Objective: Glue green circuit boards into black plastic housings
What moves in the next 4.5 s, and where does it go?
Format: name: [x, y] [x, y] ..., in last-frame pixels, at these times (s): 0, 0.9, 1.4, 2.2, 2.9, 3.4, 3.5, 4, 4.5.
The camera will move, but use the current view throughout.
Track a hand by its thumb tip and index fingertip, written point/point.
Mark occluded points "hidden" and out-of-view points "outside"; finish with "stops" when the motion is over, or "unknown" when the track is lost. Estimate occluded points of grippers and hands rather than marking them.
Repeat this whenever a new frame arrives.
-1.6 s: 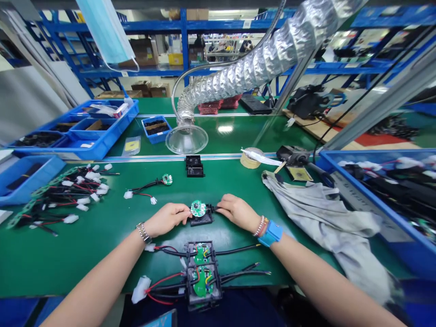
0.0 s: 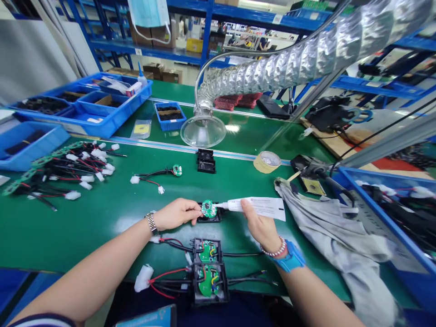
white glue tube: [255, 207] [257, 214] [260, 216] [252, 207] [269, 157] [277, 162] stops
left hand: [203, 213]/[198, 221] [203, 213]/[197, 221] [204, 212]/[197, 221] [203, 213]/[197, 221] [201, 213]/[204, 210] [194, 203]/[205, 207] [191, 202]/[203, 209] [194, 212]/[202, 213] [200, 223]/[202, 212]
right hand: [242, 200]/[235, 211] [240, 211]/[233, 205] [239, 214]/[230, 205] [231, 203]/[232, 213] [270, 152]/[261, 161] [229, 205]/[225, 207] [231, 208]/[226, 207] [228, 218]/[227, 218] [225, 213]/[223, 219]

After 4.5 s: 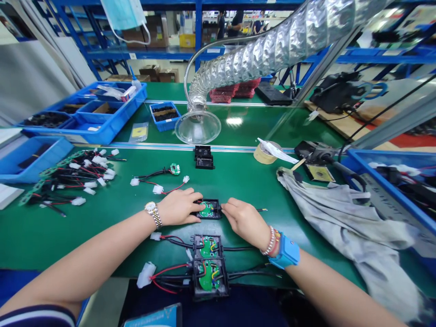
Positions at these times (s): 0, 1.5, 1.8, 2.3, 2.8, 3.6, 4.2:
left hand: [199, 219]/[201, 208] [203, 218]/[208, 213] [203, 219]/[207, 213] [202, 219]/[207, 215] [183, 207]/[192, 198] [191, 198]/[189, 202] [194, 205]/[192, 209]
right hand: [224, 208]/[222, 214] [223, 209]/[222, 213] [222, 207]/[221, 212] [215, 217]/[210, 213] [213, 217]/[208, 213] [214, 217]/[208, 214] [214, 217]/[205, 210]

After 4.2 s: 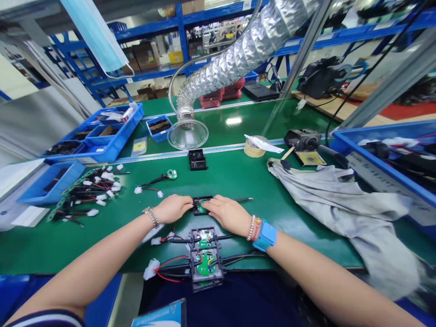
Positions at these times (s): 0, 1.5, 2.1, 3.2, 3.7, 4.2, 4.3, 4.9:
round green circuit board with wires: [201, 206] [201, 207] [202, 206] [204, 205] [200, 236] [202, 240] stops
black plastic housing: [202, 206] [202, 207] [202, 207] [205, 206] [201, 236] [203, 240] stops
black plastic housing: [198, 164] [198, 164] [198, 164] [198, 164] [198, 164] [198, 164] [198, 164] [198, 192]
left hand: [191, 204]/[190, 209] [189, 206]/[190, 209] [193, 215]/[197, 202] [200, 214]/[209, 205] [195, 250]/[198, 230] [163, 249]/[163, 248] [165, 257]/[164, 251] [168, 179]/[169, 178]
right hand: [209, 212]/[202, 207] [204, 214]/[199, 203] [205, 214]/[198, 205] [218, 209]/[212, 205] [221, 229]/[212, 233] [224, 235]/[214, 237] [224, 235]/[214, 236] [206, 195]/[202, 199]

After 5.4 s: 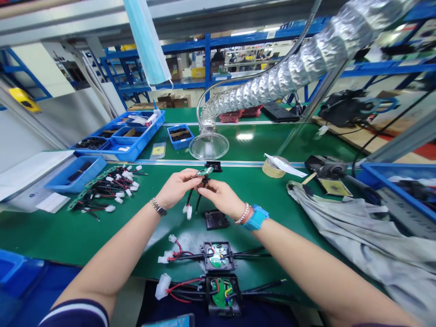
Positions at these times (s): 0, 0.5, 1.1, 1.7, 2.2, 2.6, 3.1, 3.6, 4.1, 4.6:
white glue tube: [284, 166] [284, 166] [288, 164] [257, 195] [254, 212] [256, 215] [248, 217] [243, 218] [235, 218] [270, 168]
round green circuit board with wires: [204, 173] [212, 202] [214, 208] stops
left hand: [202, 179]/[203, 181] [205, 206]/[196, 214] [208, 211]/[201, 220] [209, 213]/[202, 223] [208, 213]/[201, 224] [208, 214]/[200, 224] [207, 214]/[201, 224] [207, 213]/[201, 223] [207, 213]/[203, 223] [206, 212]/[207, 214]
right hand: [198, 186]/[198, 189] [232, 208]/[227, 209] [303, 162]/[291, 168] [252, 185]/[254, 207] [240, 209]/[239, 210] [241, 212]/[238, 207] [237, 212]/[235, 218] [230, 211]/[235, 220] [224, 210]/[227, 219] [276, 165]/[271, 173]

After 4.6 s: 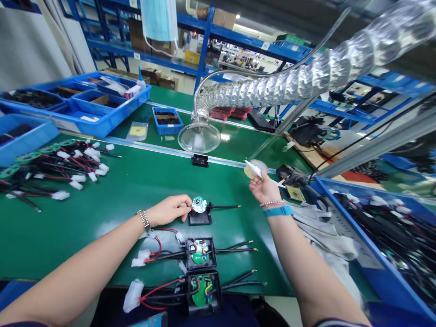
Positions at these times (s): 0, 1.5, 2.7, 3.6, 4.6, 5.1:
white glue tube: [257, 170] [266, 171] stops
round green circuit board with wires: [200, 204] [199, 216] stops
left hand: [191, 208]/[191, 210] [185, 216]/[195, 214] [193, 227]/[198, 216] [190, 227]/[198, 218] [188, 210]/[185, 213] [185, 216]/[183, 217]
right hand: [260, 168]/[255, 174] [218, 219]/[216, 221] [216, 216]/[213, 221] [206, 226]/[204, 223] [205, 225]/[202, 223] [201, 224]/[194, 216]

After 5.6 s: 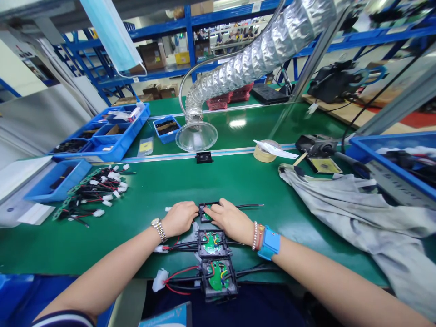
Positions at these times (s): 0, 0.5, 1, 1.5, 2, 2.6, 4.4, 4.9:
round green circuit board with wires: [208, 213] [209, 212] [211, 212] [211, 211] [213, 249] [210, 267] hidden hidden
black plastic housing: [209, 213] [209, 212] [211, 212] [211, 211] [212, 250] [211, 264] hidden hidden
left hand: [195, 211]/[195, 215] [194, 217]/[200, 203] [203, 222]/[208, 211] [206, 221]/[215, 211] [203, 282]/[212, 236] [199, 321]/[203, 251] outside unknown
right hand: [211, 220]/[204, 210] [222, 217]/[210, 200] [225, 218]/[218, 210] [226, 212]/[220, 211] [248, 249]/[229, 251] [225, 288]/[201, 248] unknown

